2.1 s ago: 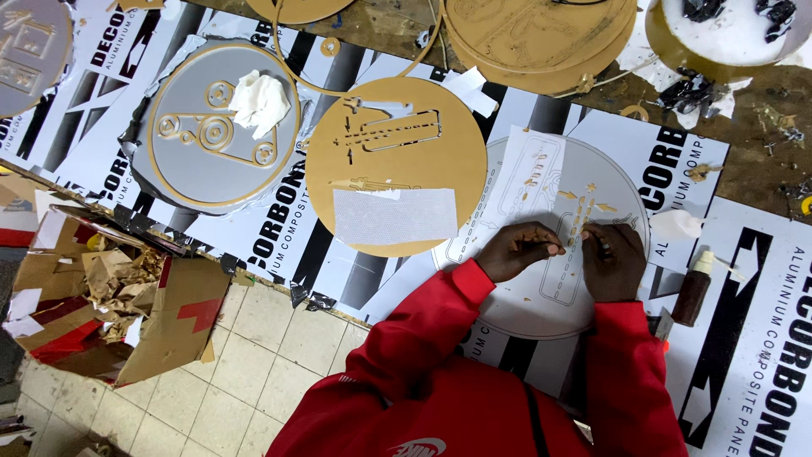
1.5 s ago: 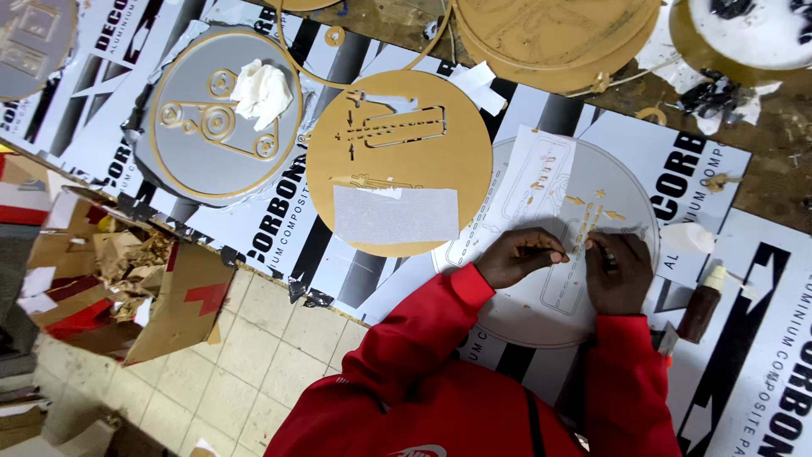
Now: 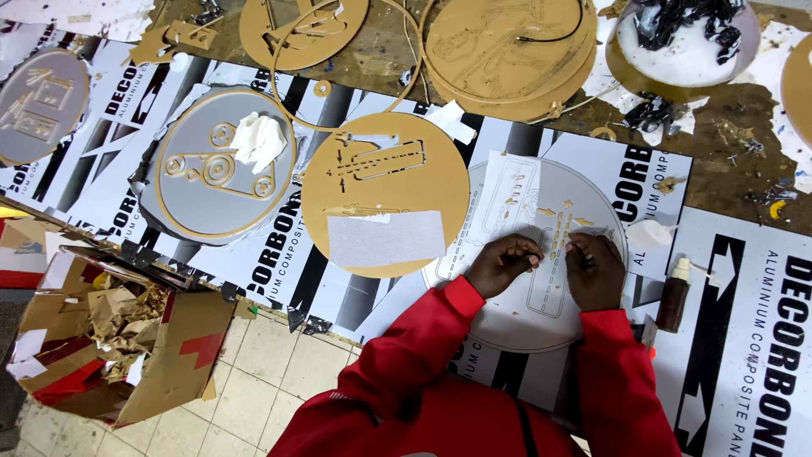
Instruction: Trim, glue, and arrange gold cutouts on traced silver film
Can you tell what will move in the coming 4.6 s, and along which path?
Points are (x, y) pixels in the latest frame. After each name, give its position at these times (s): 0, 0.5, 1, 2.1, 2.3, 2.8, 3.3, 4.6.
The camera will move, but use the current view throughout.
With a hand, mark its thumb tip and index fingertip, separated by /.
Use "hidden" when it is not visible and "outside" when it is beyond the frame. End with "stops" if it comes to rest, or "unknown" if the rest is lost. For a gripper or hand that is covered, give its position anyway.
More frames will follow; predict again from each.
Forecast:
left hand: (537, 259)/(540, 249) (538, 259)/(542, 251) (534, 257)/(538, 249) (474, 224)/(487, 226) (473, 221)/(489, 226) (413, 213)/(425, 203) (496, 226)/(497, 218) (483, 230)/(487, 224)
right hand: (571, 243)/(569, 239) (569, 246)/(565, 243) (575, 245)/(575, 237) (509, 274)/(518, 262) (510, 276)/(518, 267) (511, 276)/(507, 265) (501, 282)/(499, 269) (511, 285)/(508, 279)

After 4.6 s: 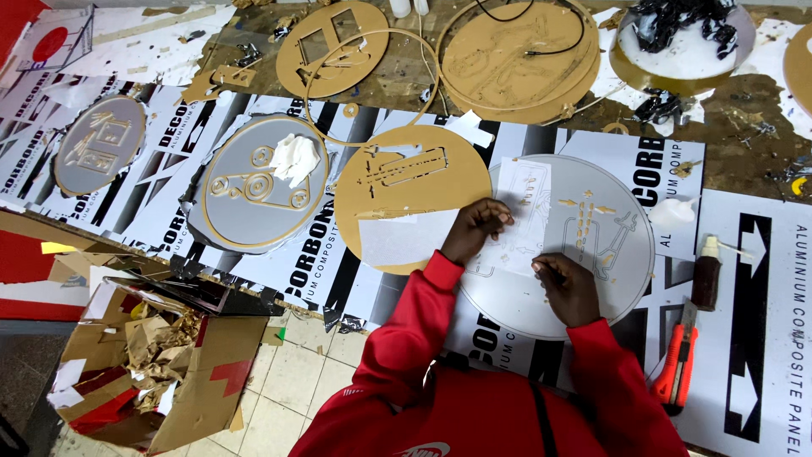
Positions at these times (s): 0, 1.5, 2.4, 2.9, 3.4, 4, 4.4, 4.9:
orange utility knife: (678, 361) (602, 319) (595, 278) (594, 281) (597, 284) stops
tiny gold cutout: (506, 218) (567, 256) (574, 267) (574, 269) (574, 272) (577, 274) (570, 279) (569, 279)
left hand: (506, 218)/(509, 211) (562, 260)/(569, 252) (567, 263)/(573, 255) (568, 266)/(574, 260) (568, 269)/(573, 265) (569, 271)/(573, 265) (565, 275)/(569, 271) (562, 276)/(567, 272)
right hand: (537, 267)/(534, 262) (611, 278)/(609, 275) (588, 273)/(583, 268) (586, 276)/(581, 270) (583, 277)/(576, 273) (588, 278)/(580, 274) (582, 282)/(571, 278) (581, 284)/(569, 279)

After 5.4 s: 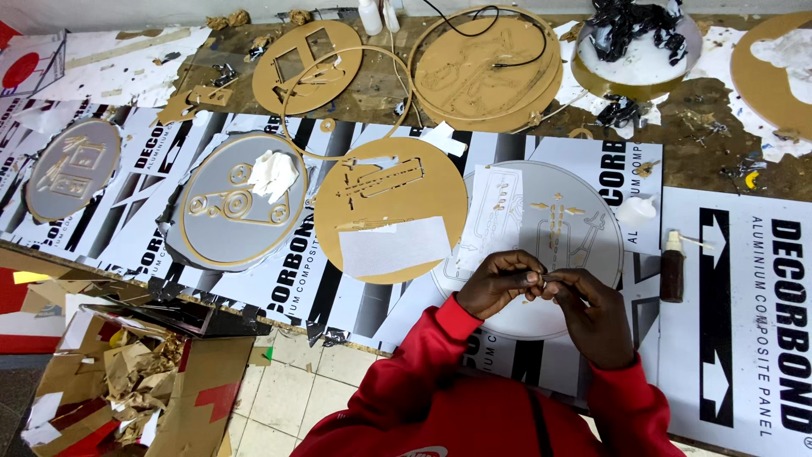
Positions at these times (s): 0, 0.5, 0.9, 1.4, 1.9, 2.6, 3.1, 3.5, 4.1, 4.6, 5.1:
orange utility knife: (568, 289) (577, 300) (581, 303) (579, 296) (579, 297) (578, 297) (581, 299) (584, 302) stops
left hand: (535, 277)/(540, 273) (539, 285)/(544, 279) (543, 281)/(550, 277) (539, 275)/(547, 265) (544, 273)/(549, 266) (542, 279)/(548, 269) (547, 282)/(552, 271) (546, 285)/(552, 273) stops
right hand: (555, 284)/(545, 280) (550, 285)/(547, 287) (554, 287)/(554, 288) (564, 283)/(554, 276) (562, 278)/(558, 271) (560, 282)/(556, 277) (562, 284)/(559, 278) (563, 286)/(559, 282) (560, 285)/(554, 284) (559, 287)/(551, 286) (568, 291)/(564, 288)

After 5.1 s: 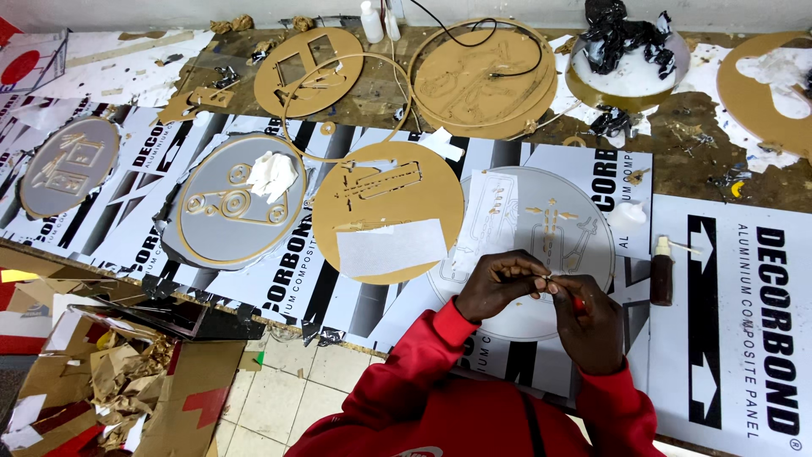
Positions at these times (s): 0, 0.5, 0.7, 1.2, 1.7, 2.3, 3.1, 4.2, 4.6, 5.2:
tiny gold cutout: (547, 279) (547, 280) (547, 279) (546, 281) (542, 284) (543, 287) (538, 285) (531, 291) stops
left hand: (544, 285)/(549, 272) (544, 284)/(547, 273) (545, 285)/(549, 273) (542, 284)/(546, 274) (540, 289)/(545, 279) (540, 292)/(546, 279) (535, 293)/(539, 282) (528, 299)/(532, 288) stops
right hand: (561, 289)/(556, 285) (560, 290)/(555, 284) (562, 287)/(557, 283) (554, 285)/(548, 284) (554, 289)/(546, 290) (557, 291)/(550, 289) (548, 290)/(544, 285) (545, 296)/(541, 286) (538, 301)/(536, 296) (544, 300)/(541, 290)

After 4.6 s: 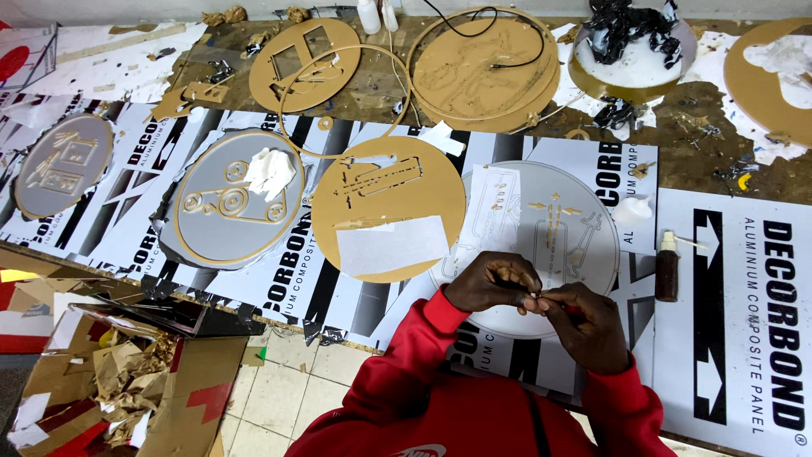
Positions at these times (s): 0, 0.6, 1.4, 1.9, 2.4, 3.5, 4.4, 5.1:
orange utility knife: (571, 310) (572, 310) (568, 320) (571, 316) (593, 313) hidden (674, 342) (674, 342)
white glue bottle: (631, 212) (631, 212) (631, 212) (631, 212) (631, 212) (634, 214) (611, 296) (598, 297)
tiny gold cutout: (534, 296) (537, 295) (532, 307) (538, 301) (529, 279) (507, 262) (535, 279) (540, 288)
left hand: (533, 304)/(536, 292) (535, 302)/(536, 290) (528, 315)/(530, 303) (540, 312)/(543, 299) (528, 283)/(528, 272) (505, 266)/(503, 260) (535, 281)/(532, 277) (538, 291)/(540, 284)
right hand: (545, 301)/(543, 297) (550, 300)/(547, 290) (539, 311)/(537, 309) (542, 305)/(544, 303) (565, 296)/(567, 293) (627, 220)/(657, 200) (603, 294)/(610, 296) (585, 296)/(598, 289)

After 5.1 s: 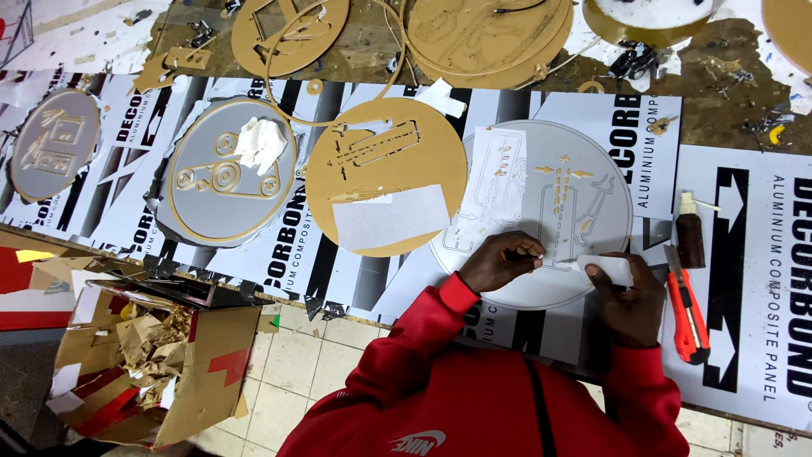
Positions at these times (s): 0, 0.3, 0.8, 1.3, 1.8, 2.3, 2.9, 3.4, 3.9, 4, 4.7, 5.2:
white glue bottle: (605, 269) (603, 267) (603, 268) (613, 267) (619, 255) (615, 215) (609, 225) stops
left hand: (541, 263)/(543, 255) (543, 264)/(544, 257) (543, 267)/(541, 257) (542, 263)/(542, 255) (544, 263)/(542, 258) (548, 263)/(544, 252) (551, 259)/(548, 249) (554, 255)/(555, 246) (551, 258)/(551, 241) (552, 260)/(552, 243) (558, 263)/(558, 246) (557, 259)/(557, 247)
right hand: (592, 268)/(605, 260) (589, 266)/(603, 257) (590, 266)/(603, 256) (600, 265)/(615, 261) (601, 259)/(621, 240) (606, 217)/(628, 206) (585, 256)/(587, 251) (565, 253)/(559, 249) (556, 260)/(550, 252) (556, 261)/(551, 251) (562, 266)/(560, 253) (566, 266)/(564, 257)

